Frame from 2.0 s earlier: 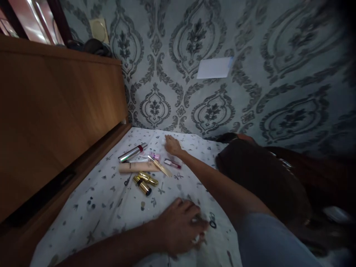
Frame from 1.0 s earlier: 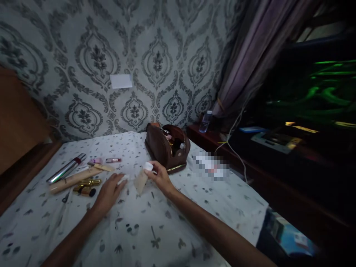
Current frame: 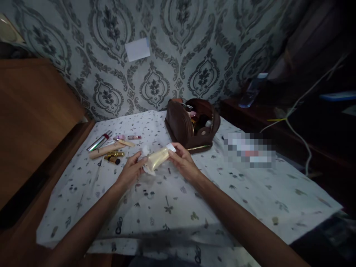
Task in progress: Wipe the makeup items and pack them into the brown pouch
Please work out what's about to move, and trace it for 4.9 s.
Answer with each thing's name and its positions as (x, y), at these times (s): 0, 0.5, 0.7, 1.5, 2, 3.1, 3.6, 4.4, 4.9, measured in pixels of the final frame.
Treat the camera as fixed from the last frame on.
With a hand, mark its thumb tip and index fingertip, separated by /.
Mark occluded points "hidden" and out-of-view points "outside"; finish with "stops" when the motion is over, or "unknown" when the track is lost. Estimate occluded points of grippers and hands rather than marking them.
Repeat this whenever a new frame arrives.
cream tube with white cap: (160, 156) (153, 157) (156, 154) (153, 151) (163, 154) (156, 148) (162, 142) (155, 148) (164, 153)
crumpled white wipe: (146, 165) (137, 149) (140, 148) (136, 148) (155, 147) (140, 149) (160, 156) (139, 145) (161, 153)
left hand: (149, 157)/(149, 154) (144, 151)/(142, 148) (142, 148)/(144, 148) (137, 144)/(133, 146) (152, 153)/(157, 152) (140, 144)/(139, 140) (165, 152)/(160, 150) (147, 139)/(143, 142) (162, 153)/(166, 148)
right hand: (169, 151)/(169, 147) (161, 160)/(163, 152) (161, 159)/(165, 151) (161, 159)/(164, 152) (162, 159)/(166, 154) (164, 155)/(168, 152) (167, 153)/(171, 150) (165, 157)/(166, 151) (163, 160)/(165, 153)

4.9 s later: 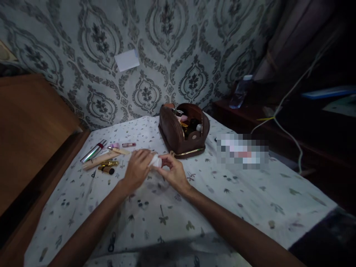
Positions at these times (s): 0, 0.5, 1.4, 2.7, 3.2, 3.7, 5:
cream tube with white cap: (155, 161) (169, 141) (173, 100) hidden hidden hidden hidden
crumpled white wipe: (152, 161) (149, 149) hidden hidden hidden hidden hidden
left hand: (153, 161)/(157, 155) (147, 152)/(157, 144) (168, 137)/(182, 127) (171, 137)/(181, 128) (158, 151)/(162, 140) unknown
right hand: (155, 167)/(157, 161) (178, 146)/(182, 143) (174, 96)/(175, 96) (172, 108)/(171, 111) (180, 103)/(181, 95) outside (129, 169)/(129, 168)

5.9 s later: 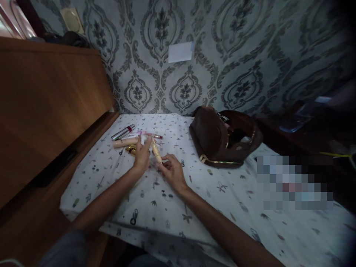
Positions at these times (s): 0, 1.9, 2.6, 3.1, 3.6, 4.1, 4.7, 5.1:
crumpled white wipe: (146, 141) hidden (162, 159) (158, 152) hidden hidden (223, 153) (223, 154)
slim beige tube: (156, 151) (199, 152) (196, 154) (329, 154) outside (330, 121) (282, 114) hidden
right hand: (157, 163)/(160, 162) (165, 159)/(166, 151) (177, 151)/(176, 157) (196, 155)/(194, 162) outside (280, 116)/(281, 124) (231, 121)/(229, 125) (230, 117)/(225, 117)

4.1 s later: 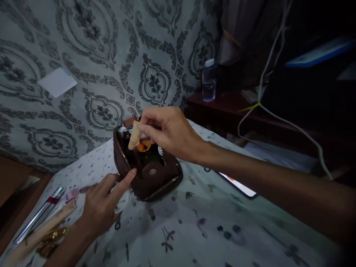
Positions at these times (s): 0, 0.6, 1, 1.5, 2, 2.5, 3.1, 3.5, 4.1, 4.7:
crumpled white wipe: hidden (121, 204) (128, 198) (125, 201) (125, 202) (121, 212) hidden hidden hidden hidden
slim beige tube: (135, 136) (125, 138) hidden hidden hidden hidden hidden hidden hidden hidden
silver bottle with red band: (40, 215) (40, 215) (40, 215) (40, 215) (40, 215) (40, 215) (40, 215) (37, 217) (49, 222) (65, 242)
left hand: (121, 188)/(134, 168) (113, 197)/(133, 168) (115, 198)/(133, 170) (122, 198)/(132, 173) (123, 197)/(132, 173) (123, 207)/(129, 184) (77, 249)/(83, 229) (35, 217)/(37, 212) (34, 245)/(48, 219) (62, 258)/(72, 222)
right hand: (140, 124)/(144, 135) (128, 140)/(128, 146) (125, 136)/(124, 136) (126, 141)/(124, 141) (127, 140)/(125, 143) (130, 143)/(127, 147) (111, 145)/(116, 148) (38, 233)/(64, 218) (31, 244)/(55, 223) (39, 263)/(67, 242)

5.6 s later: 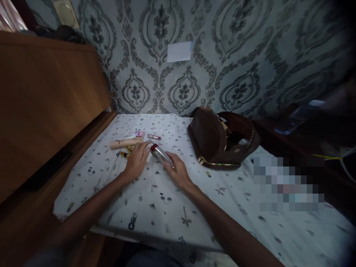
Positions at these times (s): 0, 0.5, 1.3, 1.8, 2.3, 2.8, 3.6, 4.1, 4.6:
crumpled white wipe: (148, 148) (142, 154) (141, 149) (139, 151) (151, 159) (163, 168) (162, 161) (147, 149) hidden
silver bottle with red band: (160, 154) (157, 159) (157, 157) (153, 159) (154, 161) (164, 146) (169, 156) (174, 154) (172, 153)
left hand: (148, 148)/(151, 143) (147, 139)/(142, 147) (144, 137)/(142, 145) (143, 139)/(141, 146) unknown
right hand: (164, 162)/(163, 153) (162, 168)/(159, 157) (161, 163)/(162, 164) (161, 163)/(160, 164) (161, 165)/(159, 172) (164, 159)/(160, 161) (172, 150)/(170, 144) (193, 161)/(193, 158) (186, 172)/(189, 169)

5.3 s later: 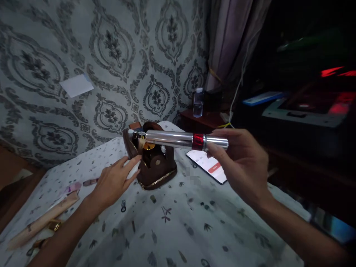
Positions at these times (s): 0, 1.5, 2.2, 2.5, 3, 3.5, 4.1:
crumpled white wipe: hidden (117, 155) (106, 170) (108, 173) (112, 183) (111, 186) (106, 174)
silver bottle with red band: (185, 140) (153, 141) (163, 120) (153, 129) (150, 132) stops
left hand: (137, 168)/(141, 156) (125, 153)/(127, 152) (115, 167)/(118, 167) (117, 171)/(120, 172) (120, 180)/(123, 182) (119, 184)/(122, 186) (114, 170)/(119, 170)
right hand: (206, 143)/(213, 135) (153, 140)/(150, 132) (177, 118)/(183, 111) (162, 134)/(162, 134) (154, 140)/(154, 136) (154, 142)/(153, 138) (154, 138)/(152, 134)

